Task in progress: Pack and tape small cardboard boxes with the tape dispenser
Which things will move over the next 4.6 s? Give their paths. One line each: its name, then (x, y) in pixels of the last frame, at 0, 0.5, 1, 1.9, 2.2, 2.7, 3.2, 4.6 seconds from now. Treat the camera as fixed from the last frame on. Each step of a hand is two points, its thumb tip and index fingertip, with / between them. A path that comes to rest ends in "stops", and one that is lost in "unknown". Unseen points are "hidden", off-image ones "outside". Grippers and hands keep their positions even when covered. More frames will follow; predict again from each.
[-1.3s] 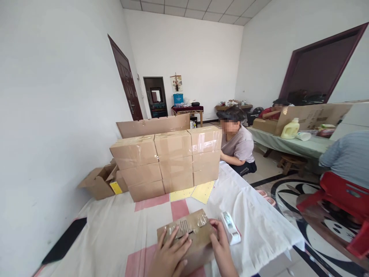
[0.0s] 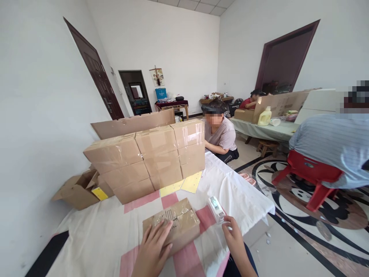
left hand: (167, 241)/(173, 223) (210, 260)/(220, 256) (213, 203)/(212, 195) (212, 201)/(212, 198) (212, 201)/(212, 198) (220, 213)/(212, 197) (221, 220)/(214, 198) (218, 225)/(218, 217)
right hand: (223, 224)/(223, 219) (223, 219)/(222, 215) (224, 218)/(223, 213) (221, 210)/(219, 211) (220, 209)/(220, 217) (220, 210)/(221, 217) (222, 211)/(222, 217) (228, 225)/(227, 221)

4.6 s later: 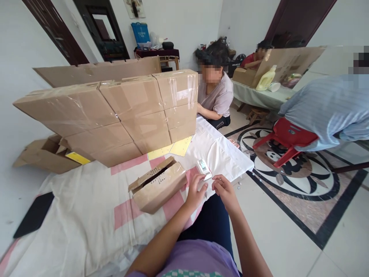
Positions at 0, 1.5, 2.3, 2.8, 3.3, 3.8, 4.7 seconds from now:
strip of clear tape: (209, 179) (177, 205) (164, 197) (161, 194) (160, 178) stops
left hand: (204, 183)/(205, 176) (173, 204)/(177, 206) (148, 211)/(153, 212) (144, 211)/(147, 211) (158, 194)/(155, 179) stops
right hand: (214, 183)/(212, 180) (182, 214)/(177, 206) (176, 181)/(179, 184) (175, 172)/(178, 177) (165, 175)/(167, 177) (168, 172)/(168, 173) (169, 173)/(167, 171)

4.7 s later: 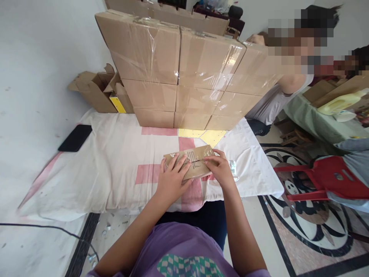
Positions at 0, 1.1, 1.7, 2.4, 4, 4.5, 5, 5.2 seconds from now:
small cardboard box with printed text: (189, 164) (189, 164) (192, 165) (190, 168) (250, 132) (251, 134) (249, 129) (249, 129)
strip of clear tape: (194, 161) (195, 160) (200, 156) (192, 161) hidden hidden hidden hidden
left hand: (191, 177)/(191, 163) (191, 178)/(191, 164) (203, 166)/(206, 161) (165, 155)/(167, 148) (188, 185)/(193, 175) (190, 186)/(194, 176) (193, 188)/(196, 177) (192, 186)/(192, 172)
right hand: (206, 161)/(204, 159) (206, 162)/(205, 152) (207, 162)/(213, 145) (211, 175)/(215, 147) (245, 144)/(268, 140) (246, 143)/(265, 139) (230, 148)/(235, 142) (195, 157)/(198, 152)

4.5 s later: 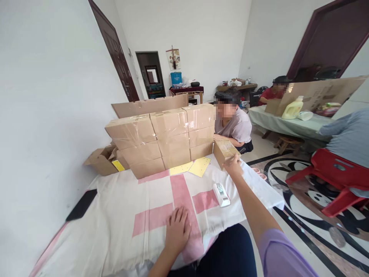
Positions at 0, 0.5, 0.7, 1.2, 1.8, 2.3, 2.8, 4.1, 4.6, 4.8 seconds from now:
small cardboard box with torn flaps: (103, 162) (103, 162) (103, 162) (103, 162) (103, 162) (107, 158) (105, 158) (98, 166) (137, 181) (161, 183)
small yellow carton: (118, 165) (118, 165) (118, 165) (118, 165) (118, 165) (118, 165) (119, 162) (119, 187) (125, 180) (127, 178)
left hand: (186, 222)/(188, 209) (188, 223)/(189, 210) (187, 221)/(184, 205) (140, 167)/(133, 165) (106, 166)/(94, 169) (101, 171)/(100, 168) (100, 171)/(102, 168) unknown
right hand: (224, 163)/(237, 154) (211, 171)/(214, 165) (185, 190)/(188, 184) (181, 192)/(185, 183) (113, 175)/(115, 166) (111, 171)/(119, 161) (116, 166)/(122, 159) (117, 179)/(110, 170) (152, 192)/(156, 174) (176, 193)/(185, 175)

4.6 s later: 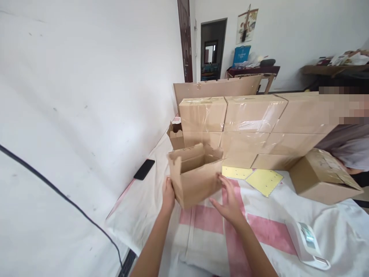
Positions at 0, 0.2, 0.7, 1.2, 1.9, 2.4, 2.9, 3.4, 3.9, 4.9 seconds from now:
small cardboard box with torn flaps: (196, 175) (225, 192) (230, 205) (228, 210) (226, 205) (229, 204) (228, 212) (226, 208) (219, 209) (219, 209)
white tape dispenser: (306, 243) (306, 243) (306, 243) (306, 243) (306, 243) (306, 243) (306, 243) (308, 236) (296, 239) (298, 242)
small yellow carton: (184, 168) (186, 166) (189, 167) (244, 188) (234, 205) (234, 205) hidden hidden hidden hidden
right hand: (211, 196)/(219, 176) (240, 211)/(258, 194) (249, 229)/(254, 217) (249, 231)/(252, 219) (266, 223)/(264, 208) (261, 212)/(253, 196) (261, 201)/(254, 192) (322, 238)/(317, 228) (334, 257)/(322, 240) (322, 252)/(318, 244)

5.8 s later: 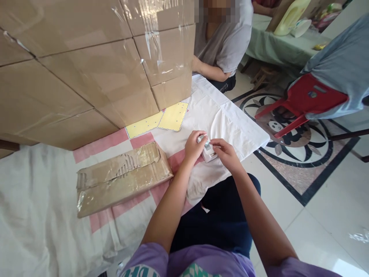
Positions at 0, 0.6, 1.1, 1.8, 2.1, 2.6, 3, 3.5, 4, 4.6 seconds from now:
left hand: (205, 137)/(207, 134) (208, 138)/(210, 134) (202, 135)/(208, 133) (209, 146)/(205, 136) (208, 143)/(207, 139) (208, 144)/(205, 135) (208, 143)/(207, 137) (209, 142)/(208, 138) (211, 135)/(206, 135) (195, 131)/(203, 134)
right hand: (214, 147)/(209, 144) (209, 143)/(208, 144) (209, 143)/(209, 144) (211, 144)/(208, 142) (211, 144)/(209, 141) (212, 142)/(209, 139) (212, 142)/(209, 139) (211, 142)/(210, 140) (209, 141)/(208, 139) (208, 135)/(207, 136)

